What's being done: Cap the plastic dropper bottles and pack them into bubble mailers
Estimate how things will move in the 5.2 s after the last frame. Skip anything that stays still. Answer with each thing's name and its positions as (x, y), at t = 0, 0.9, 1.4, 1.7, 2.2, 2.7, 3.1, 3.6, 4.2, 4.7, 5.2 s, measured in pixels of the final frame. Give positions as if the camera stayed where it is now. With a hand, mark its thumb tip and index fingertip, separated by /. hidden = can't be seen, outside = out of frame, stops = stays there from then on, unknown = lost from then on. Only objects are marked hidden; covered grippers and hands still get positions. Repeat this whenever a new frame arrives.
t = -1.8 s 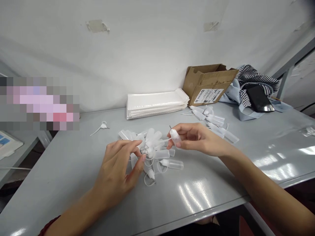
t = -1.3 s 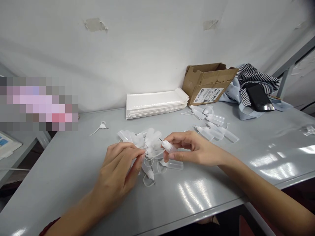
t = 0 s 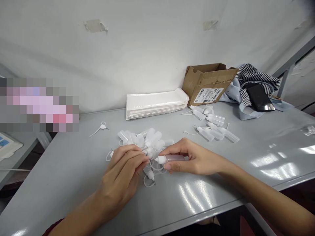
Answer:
translucent dropper bottle with white cap: (170, 159) (172, 163) (171, 160) (170, 159) (170, 163) (168, 163) (169, 162) (169, 165) (143, 135) stops
translucent dropper bottle with white cap: (205, 133) (205, 133) (205, 133) (205, 133) (205, 133) (205, 133) (205, 133) (205, 133) (205, 133) (201, 132) (176, 149)
left hand: (145, 160)/(151, 161) (144, 166)/(153, 167) (145, 162)/(150, 161) (144, 161)/(151, 162) (145, 165)/(152, 167) (146, 167)/(154, 169) (144, 163)/(150, 159) (146, 167)/(151, 170) (133, 148)/(132, 149) (133, 147)/(134, 145) (145, 166)/(149, 156)
right hand: (164, 171)/(158, 170) (161, 173)/(163, 177) (161, 170)/(158, 171) (162, 170)/(157, 170) (160, 173)/(159, 177) (158, 174)/(159, 178) (158, 171)/(155, 174) (158, 177)/(156, 177) (202, 126)/(204, 125) (198, 135)/(200, 137) (170, 147)/(171, 146)

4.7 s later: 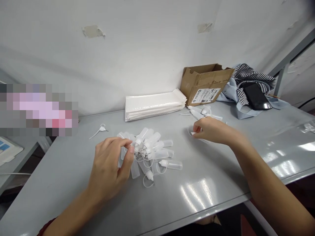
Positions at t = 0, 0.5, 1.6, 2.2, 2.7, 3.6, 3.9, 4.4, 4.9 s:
translucent dropper bottle with white cap: (198, 132) (169, 149) (166, 160) (168, 164) (170, 165) (169, 169) stops
left hand: (132, 148)/(132, 146) (144, 167)/(147, 156) (141, 161)/(151, 157) (142, 162)/(153, 159) (143, 163)/(153, 161) (147, 173)/(158, 174) (148, 174)/(159, 174) (148, 173)/(158, 172) (145, 172)/(153, 174)
right hand: (196, 135)/(198, 137) (168, 148)/(169, 146) (162, 164)/(156, 160) (160, 169)/(157, 166) (161, 172)/(157, 169) (163, 159)/(157, 163) (160, 160)/(155, 163) (160, 157)/(156, 162) (160, 156)/(156, 160)

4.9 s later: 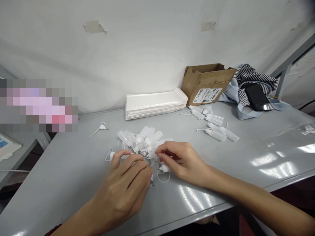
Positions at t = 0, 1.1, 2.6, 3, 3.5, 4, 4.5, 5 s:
translucent dropper bottle with white cap: (168, 168) (169, 169) (169, 171) (169, 173) (158, 139) stops
translucent dropper bottle with white cap: (216, 134) (216, 134) (216, 134) (216, 134) (215, 133) (214, 133) (213, 133) (179, 150)
left hand: (146, 171)/(154, 174) (148, 172)/(157, 177) (151, 175)/(160, 177) (153, 179)/(162, 182) (137, 150)/(138, 155) (138, 151)/(137, 155) (139, 153)/(138, 155) (145, 164)/(149, 159)
right hand: (161, 155)/(157, 159) (160, 157)/(155, 160) (161, 158)/(156, 162) (159, 158)/(155, 163) (178, 134)/(177, 131) (205, 130)/(206, 124) (211, 132)/(208, 131) (176, 150)/(174, 145)

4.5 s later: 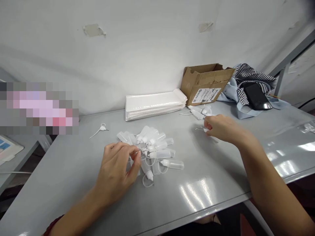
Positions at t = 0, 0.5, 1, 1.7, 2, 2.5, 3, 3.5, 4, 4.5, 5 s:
translucent dropper bottle with white cap: (213, 132) (178, 150) (171, 159) (174, 148) (174, 148) (173, 150) (171, 158) (168, 162) stops
left hand: (138, 153)/(138, 155) (145, 164)/(149, 159) (152, 175)/(157, 165) (149, 164)/(151, 163) (151, 167)/(153, 165) (147, 164)/(150, 169) (146, 165)/(151, 167) (147, 168)/(153, 168) (148, 168)/(153, 168) (147, 168)/(153, 170) (149, 169)/(154, 172)
right hand: (211, 132)/(207, 130) (175, 150)/(174, 145) (169, 154)/(167, 147) (174, 139)/(172, 136) (174, 140)/(171, 136) (172, 143)/(170, 139) (167, 154)/(166, 152) (166, 160)/(165, 156) (163, 160)/(164, 157) (164, 161)/(164, 159) (163, 165)/(164, 158)

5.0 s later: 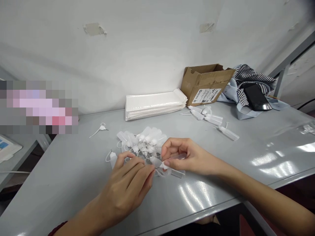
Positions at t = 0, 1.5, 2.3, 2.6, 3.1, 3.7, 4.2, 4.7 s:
translucent dropper bottle with white cap: (169, 165) (167, 168) (166, 169) (168, 167) (167, 172) (182, 158) stops
left hand: (149, 169)/(154, 173) (147, 170)/(155, 173) (148, 171)/(155, 176) (150, 171)/(155, 169) (150, 175)/(157, 180) (132, 152)/(134, 155) (132, 146)/(133, 150) (139, 162)/(140, 167)
right hand: (164, 165)/(164, 159) (161, 163)/(163, 161) (161, 167)/(162, 166) (163, 163)/(166, 161) (162, 170)/(163, 166) (192, 112)/(193, 114) (197, 118)/(194, 115) (194, 116)/(188, 116)

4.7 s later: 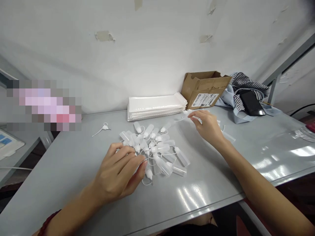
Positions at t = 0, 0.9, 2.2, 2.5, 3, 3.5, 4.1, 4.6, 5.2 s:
translucent dropper bottle with white cap: (194, 119) (170, 139) (163, 148) (163, 148) (163, 152) (162, 156) (166, 149) (165, 150) (165, 153)
left hand: (142, 159)/(143, 164) (150, 161)/(153, 159) (148, 158)/(151, 157) (147, 159)/(151, 158) (147, 161)/(153, 162) (149, 162)/(152, 166) (149, 161)/(154, 157) (146, 160)/(152, 161) (148, 162)/(155, 165)
right hand: (193, 118)/(188, 119) (170, 143)/(165, 137) (170, 151)/(161, 146) (170, 151)/(161, 146) (168, 155)/(159, 151) (170, 157)/(158, 156) (169, 154)/(159, 148) (167, 154)/(158, 149) (167, 156)/(158, 153)

